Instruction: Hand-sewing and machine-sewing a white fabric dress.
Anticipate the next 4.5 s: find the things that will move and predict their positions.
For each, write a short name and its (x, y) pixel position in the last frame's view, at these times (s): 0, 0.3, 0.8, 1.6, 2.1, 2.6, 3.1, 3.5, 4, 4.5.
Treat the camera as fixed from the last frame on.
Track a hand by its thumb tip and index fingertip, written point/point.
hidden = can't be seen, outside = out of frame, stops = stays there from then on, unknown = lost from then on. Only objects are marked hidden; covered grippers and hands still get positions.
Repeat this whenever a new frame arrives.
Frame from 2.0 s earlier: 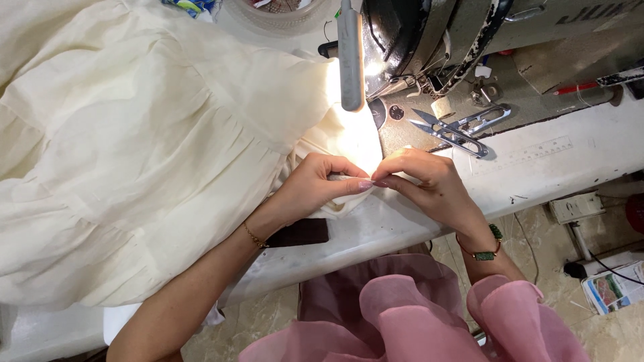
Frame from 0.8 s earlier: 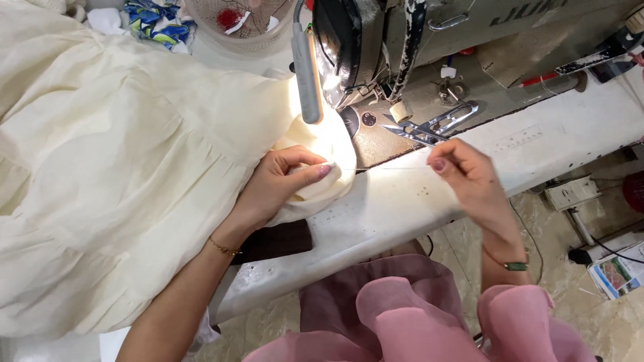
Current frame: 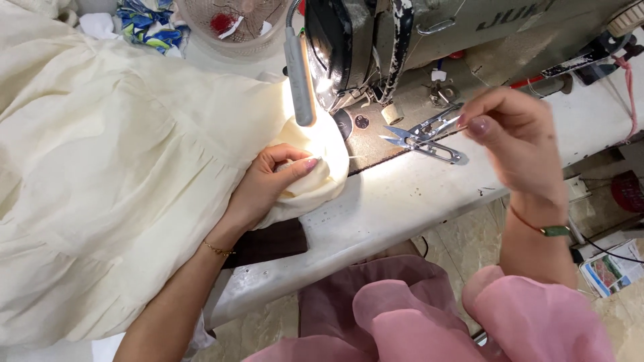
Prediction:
cream-white fabric dress: (131, 176) (135, 174) (130, 176) (134, 183) (136, 185) (137, 183) (143, 173) (142, 174) (144, 181) (145, 185)
hand-sewing needle with white thread: (459, 121) (515, 119) (561, 100) (345, 182) (345, 185) (357, 171) (358, 185) (353, 186) stops
left hand: (310, 165)/(316, 166) (316, 165)/(320, 168) (327, 181)/(327, 174) (330, 198)/(333, 190) (331, 202)/(333, 196) (326, 193)/(336, 188) (325, 197)/(341, 187) (330, 198)/(343, 188) (337, 195)/(339, 192) (334, 192)/(336, 193)
right hand: (481, 123)/(474, 126) (522, 121)/(522, 120) (566, 107)/(567, 114) (355, 180)/(349, 176) (353, 183)/(349, 179) (366, 175)/(362, 169) (370, 186)/(363, 177) (367, 184)/(359, 176) (357, 188)/(356, 189) (349, 188)/(347, 188)

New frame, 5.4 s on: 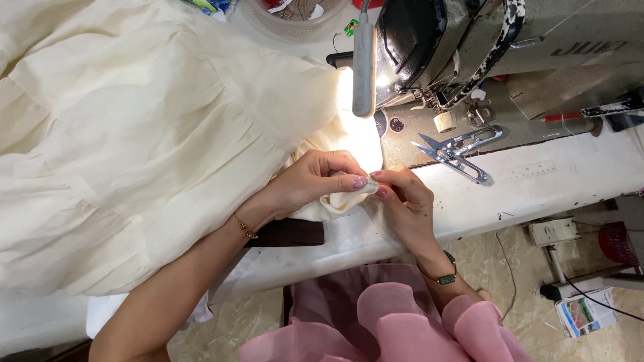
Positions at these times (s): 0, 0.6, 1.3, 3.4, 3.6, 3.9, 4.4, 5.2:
cream-white fabric dress: (169, 141) (169, 143) (171, 143) (61, 96) (35, 87) (52, 94) (25, 129) (12, 131)
right hand: (374, 190)/(372, 176) (378, 189)/(381, 184) (377, 188)/(377, 186) (223, 252)/(178, 219) (255, 205)/(216, 161) (314, 160)/(298, 136) (291, 181)/(299, 166) (324, 177)/(325, 149)

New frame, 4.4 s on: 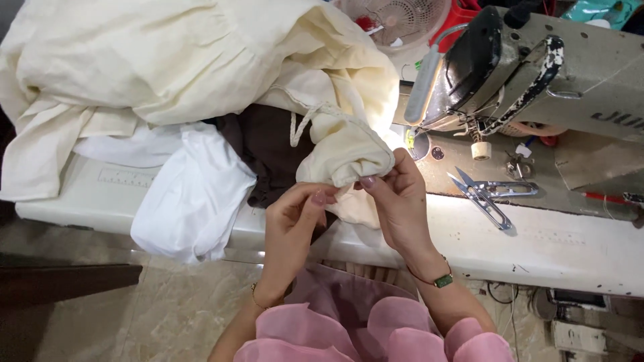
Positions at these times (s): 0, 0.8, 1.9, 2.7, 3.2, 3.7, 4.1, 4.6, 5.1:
cream-white fabric dress: (216, 65) (209, 63) (212, 62) (211, 66) (219, 69) (227, 75) (226, 76) (229, 77) (223, 73)
hand-sewing needle with white thread: hidden hidden (368, 203) (352, 210) (381, 213) (356, 208) (418, 211) (619, 243) (357, 210)
left hand: (322, 195)/(334, 193) (354, 212)/(344, 191) (339, 206)/(349, 206) (344, 210)/(347, 207) (356, 211)/(351, 211) (350, 210)/(347, 210) (340, 205)/(337, 209) (342, 203)/(340, 208) (342, 207)/(344, 207)
right hand: (366, 177)/(377, 167) (396, 181)/(404, 160) (378, 195)/(390, 191) (355, 210)/(359, 206) (402, 213)/(401, 209) (359, 211)/(365, 204) (434, 208)/(440, 213) outside/(629, 266) (368, 220)/(368, 204)

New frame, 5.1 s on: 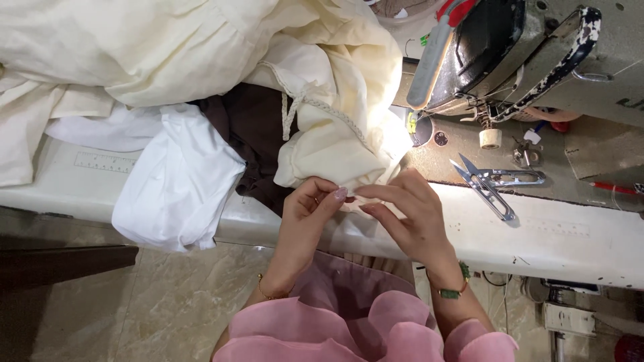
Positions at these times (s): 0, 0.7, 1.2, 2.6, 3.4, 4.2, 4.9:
cream-white fabric dress: (206, 50) (195, 57) (189, 55) (189, 55) (222, 68) (230, 65) (230, 67)
hand-sewing needle with white thread: (355, 197) (351, 194) (349, 197) hidden (374, 178) (381, 184) (424, 186)
left hand: (340, 193)/(342, 194) (333, 190)/(347, 192) (338, 197)/(344, 196) (262, 189)/(259, 188) (364, 169)/(368, 163) (371, 181)/(379, 188) (368, 190)/(372, 191)
right hand: (367, 207)/(367, 190) (359, 197)/(358, 185) (357, 196)/(354, 185) (369, 137)/(377, 148) (392, 187)/(396, 166) (387, 194)/(387, 178) (430, 193)/(429, 184)

